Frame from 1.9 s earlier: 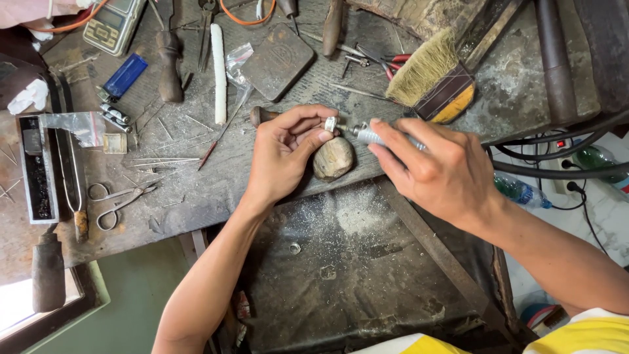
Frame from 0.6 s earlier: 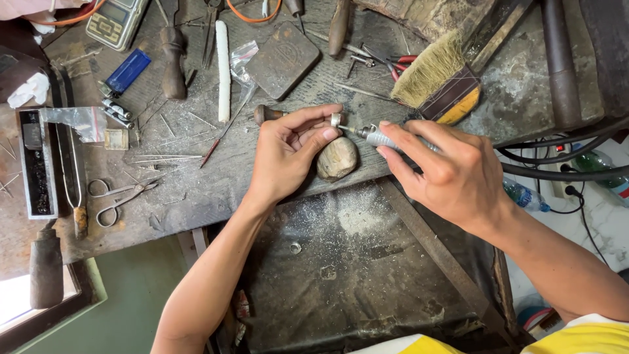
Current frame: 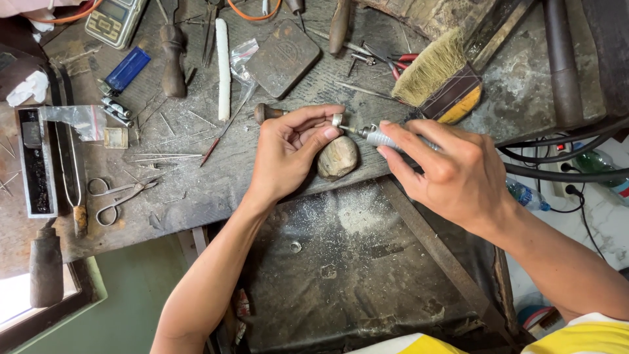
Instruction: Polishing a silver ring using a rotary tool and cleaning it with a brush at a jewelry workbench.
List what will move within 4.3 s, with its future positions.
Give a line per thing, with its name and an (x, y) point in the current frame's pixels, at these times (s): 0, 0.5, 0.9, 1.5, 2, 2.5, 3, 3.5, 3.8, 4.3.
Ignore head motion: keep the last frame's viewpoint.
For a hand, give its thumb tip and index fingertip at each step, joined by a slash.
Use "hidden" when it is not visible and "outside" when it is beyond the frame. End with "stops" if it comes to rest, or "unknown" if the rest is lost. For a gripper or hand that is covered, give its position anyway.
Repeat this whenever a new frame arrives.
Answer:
left hand: (339, 131)/(342, 110) (338, 130)/(343, 111) (338, 129)/(343, 112) (338, 128)/(343, 113) (339, 133)/(340, 114) (338, 134)/(341, 114) (337, 130)/(342, 113) (340, 134)/(328, 119) (338, 133)/(328, 118) (339, 134)/(338, 110)
right hand: (384, 146)/(384, 127) (381, 145)/(383, 126) (384, 143)/(384, 124) (384, 144)/(384, 124) (384, 144)/(385, 124) (383, 147)/(383, 127) (384, 142)/(385, 123) (394, 139)/(396, 120) (392, 140)/(394, 120) (385, 140)/(386, 121)

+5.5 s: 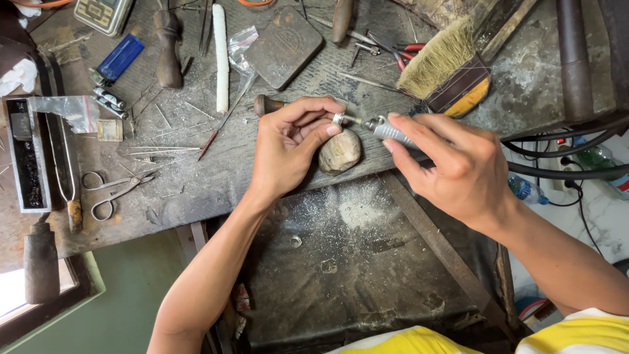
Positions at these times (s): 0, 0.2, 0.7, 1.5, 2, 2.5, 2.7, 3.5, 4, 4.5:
gray rotary tool handpiece: (393, 133) (393, 138) (393, 134) (403, 120) (399, 124) (395, 124) (395, 125) (394, 123) (393, 127) (387, 127)
left hand: (341, 128)/(340, 107) (342, 127)/(342, 106) (342, 128)/(343, 105) (340, 126)/(336, 102) (326, 114)/(321, 111) (344, 126)/(339, 115) (342, 124)/(338, 115) (343, 125)/(340, 111) (341, 122)/(335, 94) (341, 126)/(341, 103)
right hand: (390, 137)/(392, 118) (389, 144)/(391, 121) (389, 140)/(390, 118) (398, 127)/(402, 109) (391, 127)/(401, 110) (388, 127)/(398, 109) (387, 127)/(397, 109) (386, 128)/(396, 110) (392, 132)/(393, 113) (382, 133)/(383, 113)

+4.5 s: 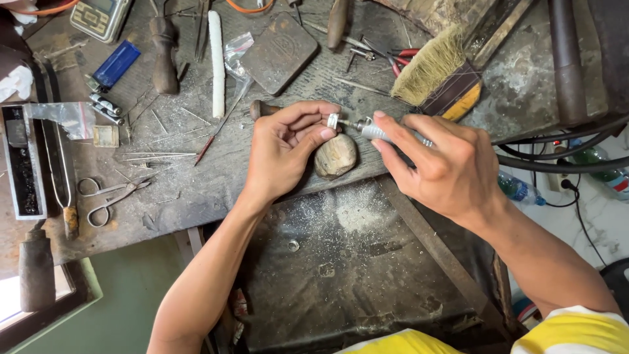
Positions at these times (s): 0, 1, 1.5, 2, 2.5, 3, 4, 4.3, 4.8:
left hand: (335, 132)/(335, 109) (335, 132)/(327, 114) (335, 133)/(326, 114) (334, 131)/(327, 113) (331, 126)/(333, 111) (330, 125)/(338, 109) (331, 128)/(327, 112) (330, 131)/(320, 121) (329, 126)/(330, 107)
right hand: (376, 138)/(376, 119) (381, 142)/(382, 124) (381, 144)/(381, 128) (381, 144)/(382, 129) (382, 142)/(382, 125) (382, 142)/(382, 125) (376, 145)/(380, 129) (377, 144)/(380, 128) (387, 139)/(392, 122)

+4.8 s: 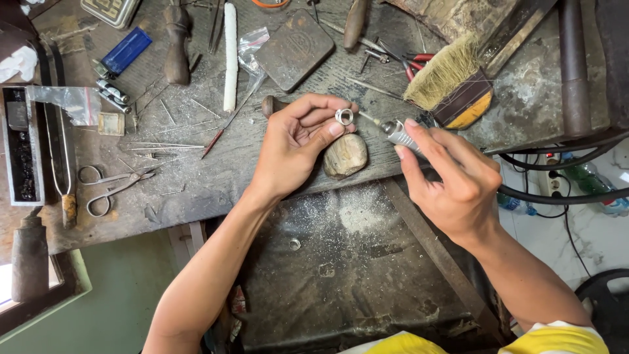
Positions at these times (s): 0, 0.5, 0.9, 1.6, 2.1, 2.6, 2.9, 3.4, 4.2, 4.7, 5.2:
gray rotary tool handpiece: (405, 138) (396, 140) (394, 143) (390, 144) (402, 140) (393, 145) (397, 138) (395, 140) (400, 140) (398, 141) (394, 141)
left hand: (344, 126)/(345, 108) (346, 127)/(344, 107) (346, 131)/(337, 118) (345, 135)/(323, 130) (342, 125)/(343, 104) (344, 124)/(349, 108) (342, 124)/(351, 107) (341, 121)/(354, 107) (344, 127)/(343, 93) (346, 132)/(342, 105) (348, 136)/(336, 123)
right hand: (399, 142)/(407, 126) (392, 143)/(399, 127) (391, 144)/(396, 128) (386, 149)/(391, 133) (400, 144)/(405, 127) (390, 145)/(395, 131) (394, 143)/(398, 127) (394, 142)/(397, 126) (399, 143)/(404, 127) (397, 143)/(401, 128) (393, 143)/(397, 129)

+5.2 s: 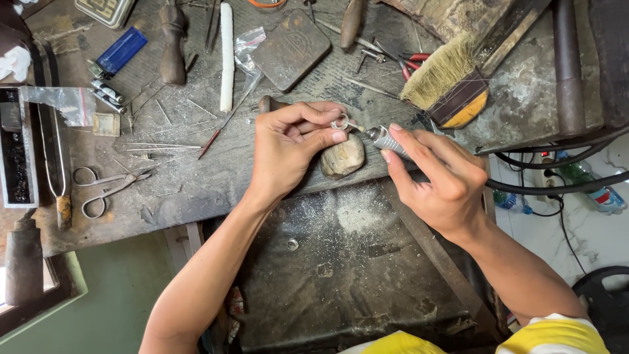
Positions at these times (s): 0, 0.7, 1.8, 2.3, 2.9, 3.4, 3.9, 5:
left hand: (345, 136)/(333, 124) (345, 137)/(322, 135) (344, 130)/(349, 104) (344, 129)/(352, 105) (344, 130)/(347, 109) (343, 135)/(331, 126) (342, 128)/(340, 106) (342, 125)/(352, 109)

